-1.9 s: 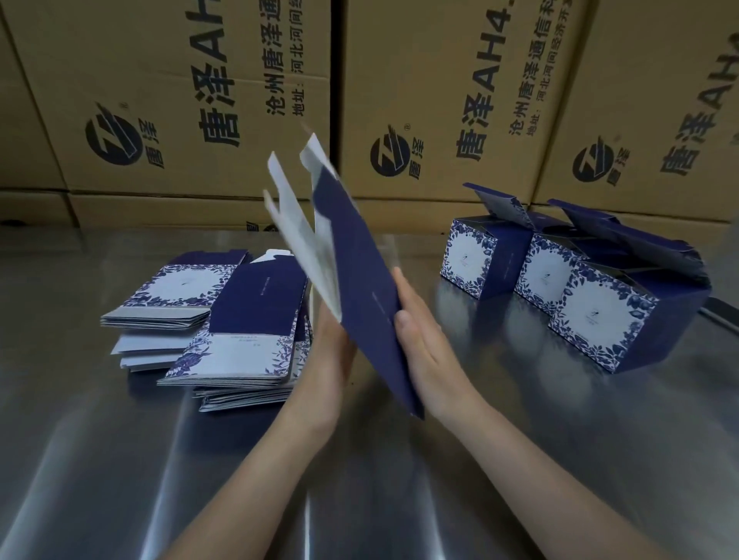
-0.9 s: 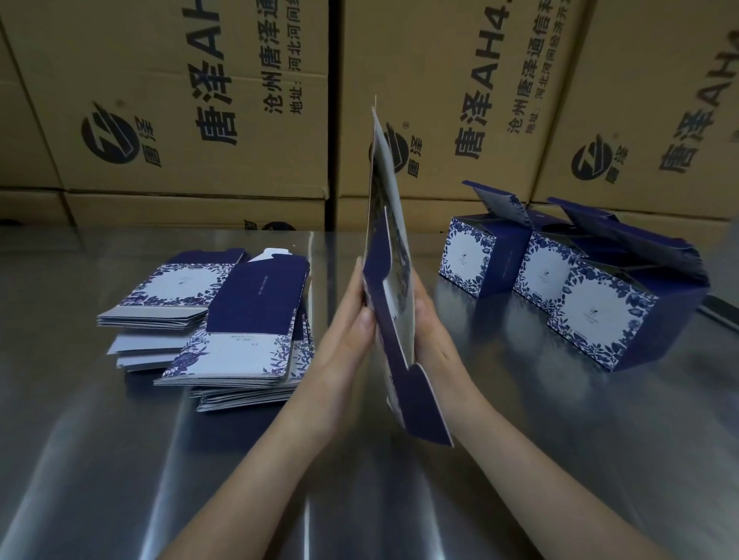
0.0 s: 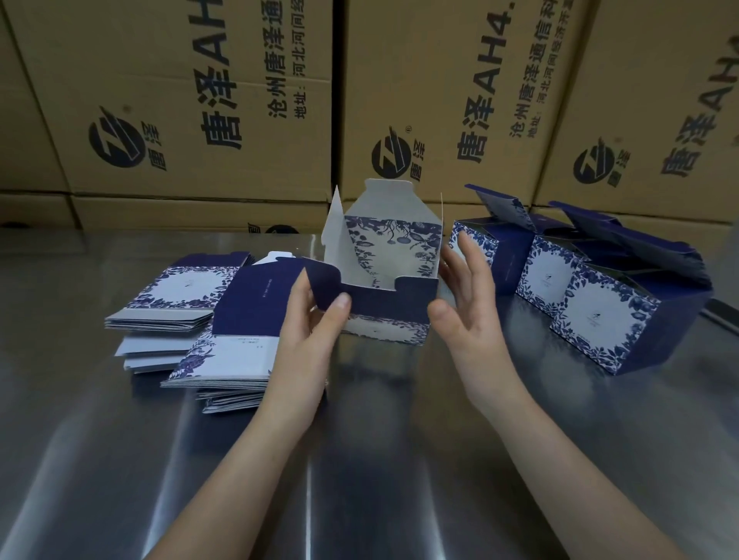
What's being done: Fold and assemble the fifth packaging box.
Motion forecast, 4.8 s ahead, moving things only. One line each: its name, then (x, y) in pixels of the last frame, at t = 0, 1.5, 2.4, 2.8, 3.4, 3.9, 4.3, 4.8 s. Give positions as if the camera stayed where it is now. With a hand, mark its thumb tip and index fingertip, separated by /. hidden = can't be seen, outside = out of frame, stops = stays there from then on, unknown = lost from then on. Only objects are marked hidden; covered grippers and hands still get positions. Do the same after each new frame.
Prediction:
navy and white floral packaging box: (381, 277) (394, 290) (397, 303) (402, 305) (395, 313) (390, 317) (388, 311) (397, 310)
left hand: (348, 295)/(342, 264) (353, 305)/(337, 269) (351, 319)/(339, 245) (356, 320)/(371, 263) (375, 326)/(371, 266) (377, 334)/(370, 264) (375, 328)/(363, 253) (395, 329)/(377, 252)
right hand: (430, 298)/(452, 234) (451, 291)/(462, 253) (428, 306)/(441, 247) (437, 304)/(436, 245) (446, 310)/(440, 245) (426, 307)/(434, 260) (441, 291)/(434, 254) (426, 295)/(444, 252)

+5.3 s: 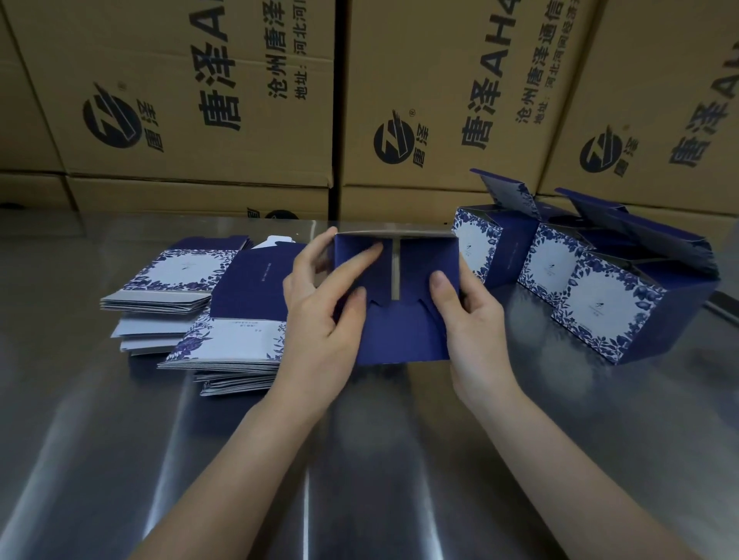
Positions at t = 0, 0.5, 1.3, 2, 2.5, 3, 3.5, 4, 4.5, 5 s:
navy and white floral packaging box: (396, 297) (395, 293) (391, 303) (393, 311) (388, 312) (390, 309) (392, 315) (391, 314) (392, 309) (381, 293)
left hand: (359, 289)/(380, 243) (355, 279)/(334, 235) (345, 281)/(327, 221) (363, 291)/(351, 228) (356, 297)/(359, 251) (376, 316)/(354, 234) (366, 317)/(347, 233) (366, 315)/(345, 239) (355, 289)/(345, 237) (318, 262)/(343, 251)
right hand: (434, 274)/(434, 244) (451, 270)/(436, 255) (444, 274)/(434, 233) (423, 279)/(435, 245) (441, 280)/(416, 246) (393, 309)/(426, 236) (391, 312)/(426, 264) (390, 310)/(433, 273) (394, 307)/(429, 262) (437, 278)/(420, 271)

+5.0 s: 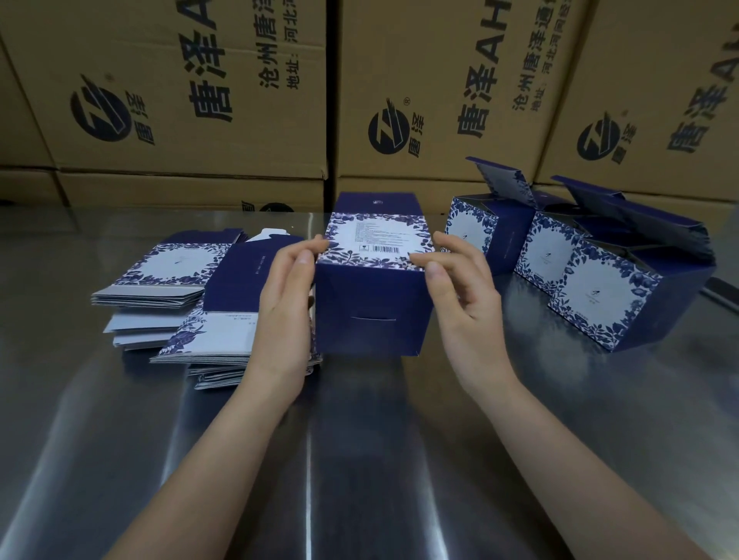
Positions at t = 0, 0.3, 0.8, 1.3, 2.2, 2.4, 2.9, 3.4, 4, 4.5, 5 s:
navy and white floral packaging box: (374, 283) (380, 274) (384, 275) (385, 278) (391, 262) (391, 267) (385, 314) (379, 292) (396, 277) (399, 274) (404, 274)
left hand: (309, 252)/(334, 241) (328, 276)/(341, 265) (350, 281)/(348, 241) (365, 301)/(341, 232) (364, 305)/(379, 251) (371, 313)/(400, 268) (296, 248)/(341, 242) (361, 295)/(335, 249) (339, 271)/(347, 276) (337, 272)/(339, 266) (354, 295)/(346, 277)
right hand: (430, 266)/(413, 260) (420, 274)/(415, 275) (408, 287)/(418, 250) (438, 260)/(430, 258) (392, 308)/(455, 225) (396, 302)/(445, 230) (430, 314)/(399, 280) (443, 262)/(431, 245) (443, 267)/(439, 212) (464, 230)/(473, 193) (411, 302)/(372, 295)

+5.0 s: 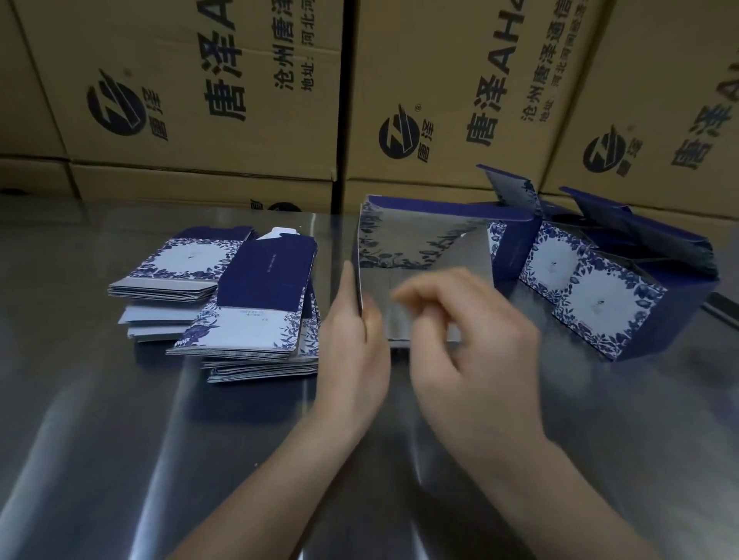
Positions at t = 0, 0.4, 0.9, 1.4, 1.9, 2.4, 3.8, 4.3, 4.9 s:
navy and white floral packaging box: (418, 277) (422, 282) (426, 286) (430, 288) (421, 288) (395, 272) (395, 300) (394, 303) (395, 308)
left hand: (369, 295)/(360, 278) (362, 298)/(360, 278) (367, 302)/(363, 267) (370, 304)/(370, 278) (363, 299)/(361, 269) (342, 283)/(319, 229) (390, 276)/(376, 234) (358, 288)/(354, 241) (364, 277)/(363, 242)
right hand: (433, 304)/(395, 296) (370, 303)/(372, 309) (360, 306)/(363, 319) (376, 307)/(376, 317) (353, 316)/(356, 317) (389, 259)/(358, 237) (431, 235)/(435, 178) (415, 270)/(445, 204) (433, 268)/(414, 250)

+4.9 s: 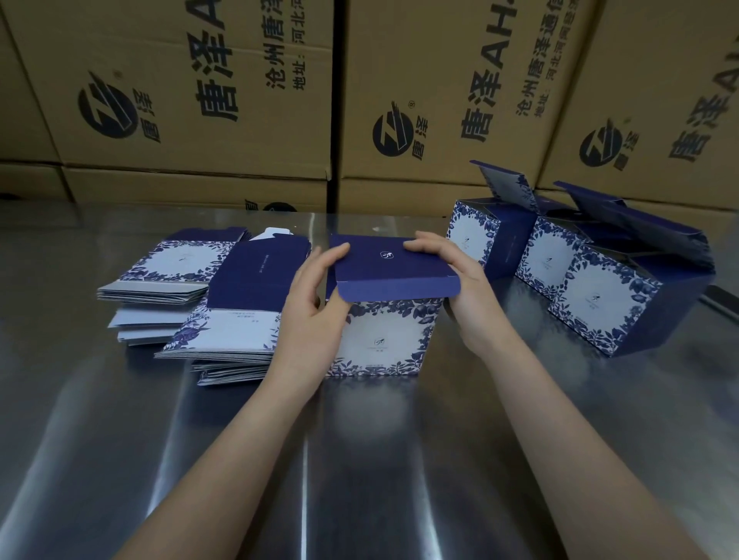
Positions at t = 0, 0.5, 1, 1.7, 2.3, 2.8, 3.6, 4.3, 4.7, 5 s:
left hand: (353, 276)/(351, 241) (342, 268)/(349, 251) (364, 295)/(344, 251) (361, 284)/(358, 264) (363, 276)/(360, 260) (361, 289)/(359, 268) (373, 291)/(381, 274) (359, 287)/(373, 270) (359, 288)/(370, 275) (382, 295)/(373, 283)
right hand: (424, 266)/(404, 248) (440, 280)/(394, 262) (426, 284)/(408, 271) (416, 285)/(411, 262) (416, 279)/(413, 257) (414, 291)/(410, 265) (394, 296)/(402, 278) (413, 289)/(407, 265) (412, 289)/(406, 269) (398, 298)/(404, 278)

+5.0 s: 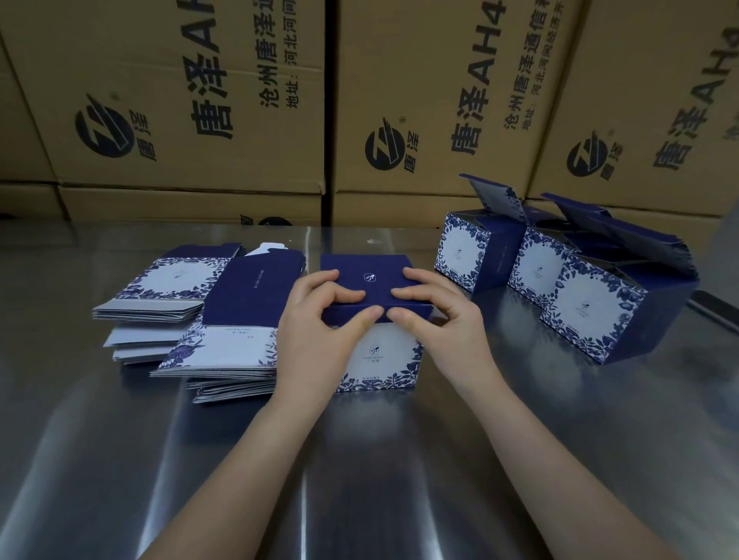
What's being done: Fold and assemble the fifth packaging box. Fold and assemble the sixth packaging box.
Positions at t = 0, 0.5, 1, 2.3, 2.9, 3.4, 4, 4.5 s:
navy and white floral packaging box: (369, 321) (369, 322) (369, 322) (382, 314) (518, 291) (520, 276) (513, 274) (513, 274)
left hand: (375, 309)/(366, 297) (370, 302)/(366, 294) (344, 303)/(352, 288) (353, 303)/(331, 270) (394, 352)/(395, 366) (414, 375)/(411, 385) (401, 371)/(403, 371) (362, 385)/(353, 342)
right hand: (391, 312)/(396, 292) (394, 307)/(394, 292) (407, 303)/(396, 288) (423, 296)/(427, 271) (534, 272)/(558, 266) (532, 259)/(561, 259) (334, 294)/(337, 283) (266, 340)/(284, 328)

